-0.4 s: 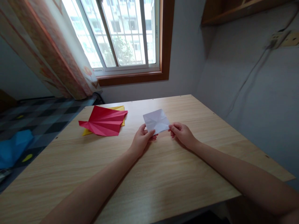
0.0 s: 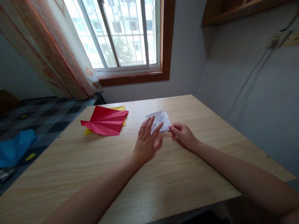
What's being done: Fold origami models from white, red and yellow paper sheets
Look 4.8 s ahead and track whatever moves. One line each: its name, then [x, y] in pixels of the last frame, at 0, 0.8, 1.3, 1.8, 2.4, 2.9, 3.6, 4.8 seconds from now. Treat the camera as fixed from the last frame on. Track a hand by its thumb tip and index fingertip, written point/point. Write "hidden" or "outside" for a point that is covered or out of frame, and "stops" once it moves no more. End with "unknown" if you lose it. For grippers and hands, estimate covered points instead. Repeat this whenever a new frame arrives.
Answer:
white origami paper: [158, 121] [154, 122] [153, 122] [161, 127] [163, 129] [159, 127] [156, 130] [155, 129]
left hand: [159, 137]/[161, 122] [153, 125]/[155, 128] [154, 125]/[155, 126] [161, 133]/[160, 133] [162, 134]/[161, 136] [158, 128]/[160, 130] [153, 126]/[159, 127] [153, 124]/[155, 127]
right hand: [168, 127]/[171, 135] [168, 128]/[169, 130] [168, 131]/[168, 119] [169, 129]/[173, 113] [169, 130]/[171, 126] [168, 132]/[167, 126] [169, 133]/[157, 128] [165, 142]/[154, 139]

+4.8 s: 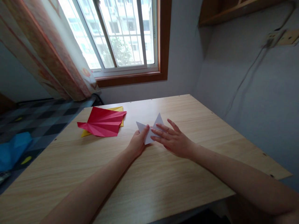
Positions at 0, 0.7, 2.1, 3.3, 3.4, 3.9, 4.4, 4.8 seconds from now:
left hand: [150, 125]/[153, 128] [148, 123]/[153, 128] [156, 131]/[155, 130] [151, 126]/[154, 130] [151, 125]/[154, 129] [150, 125]/[153, 126] [150, 125]/[152, 125] [144, 121]/[150, 127]
right hand: [163, 142]/[151, 140] [164, 137]/[157, 139] [162, 134]/[163, 139] [163, 132]/[163, 139] stops

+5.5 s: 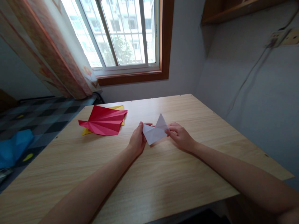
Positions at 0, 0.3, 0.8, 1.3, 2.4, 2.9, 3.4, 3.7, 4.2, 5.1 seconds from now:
left hand: [142, 122]/[150, 125] [149, 122]/[153, 124] [157, 129]/[158, 132] [156, 129]/[157, 131] [159, 132]/[159, 131] [159, 132]/[159, 132] [161, 135]/[160, 136] [161, 136]/[160, 135] [163, 137]/[163, 137] [159, 132]/[161, 135]
right hand: [165, 130]/[166, 138] [165, 130]/[167, 137] [166, 129]/[164, 131] [167, 131]/[160, 128] [168, 133]/[160, 133] [168, 134]/[163, 137] [164, 135]/[169, 141] [164, 134]/[169, 141] [165, 131]/[170, 139] [168, 127]/[171, 136]

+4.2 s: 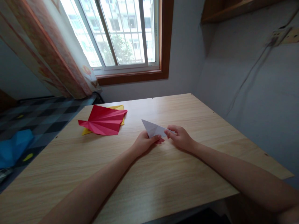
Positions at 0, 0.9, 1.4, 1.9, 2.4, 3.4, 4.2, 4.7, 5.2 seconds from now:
white origami paper: [155, 130] [154, 128] [154, 127] [153, 128] [154, 127] [157, 124] [162, 129] [161, 133] [161, 133]
left hand: [162, 136]/[162, 136] [159, 131]/[161, 134] [159, 131]/[160, 133] [159, 130]/[159, 132] [159, 131]/[160, 135] [158, 130]/[158, 132] [158, 129]/[159, 135] [157, 128]/[160, 132] [156, 128]/[159, 131]
right hand: [165, 131]/[169, 138] [168, 126]/[170, 135] [168, 125]/[171, 134] [169, 125]/[172, 134] [169, 126]/[171, 135] [168, 126]/[170, 133] [168, 127]/[170, 135] [166, 133]/[164, 138] [166, 132]/[164, 138]

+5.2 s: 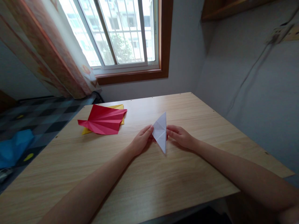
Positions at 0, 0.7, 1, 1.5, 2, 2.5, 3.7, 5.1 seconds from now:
left hand: [155, 127]/[159, 130] [155, 127]/[159, 130] [155, 127]/[158, 131] [156, 127]/[158, 135] [160, 130]/[159, 136] [162, 134]/[161, 135] [156, 128]/[158, 132] [157, 129]/[158, 132]
right hand: [166, 131]/[164, 137] [166, 129]/[161, 131] [166, 129]/[161, 132] [166, 130]/[164, 135] [165, 130]/[161, 131] stops

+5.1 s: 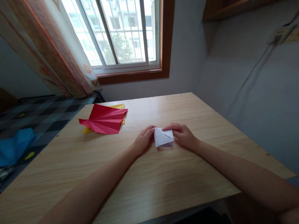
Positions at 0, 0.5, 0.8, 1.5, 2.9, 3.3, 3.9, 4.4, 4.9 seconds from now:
white origami paper: [164, 137] [163, 138] [164, 139] [162, 140] [160, 134] [159, 131] [160, 128] stops
left hand: [158, 129]/[159, 132] [156, 127]/[160, 131] [160, 130]/[160, 133] [160, 131]/[159, 132] [155, 127]/[153, 133] [156, 127]/[154, 122] [161, 131]/[160, 127] [161, 133]/[162, 133] [161, 132]/[159, 133]
right hand: [169, 132]/[163, 130] [169, 132]/[162, 132] [168, 133]/[161, 133] [166, 133]/[162, 132] [163, 135]/[164, 138] [164, 132]/[165, 135] [165, 129]/[166, 132] [164, 132]/[164, 133] [162, 136]/[166, 141]

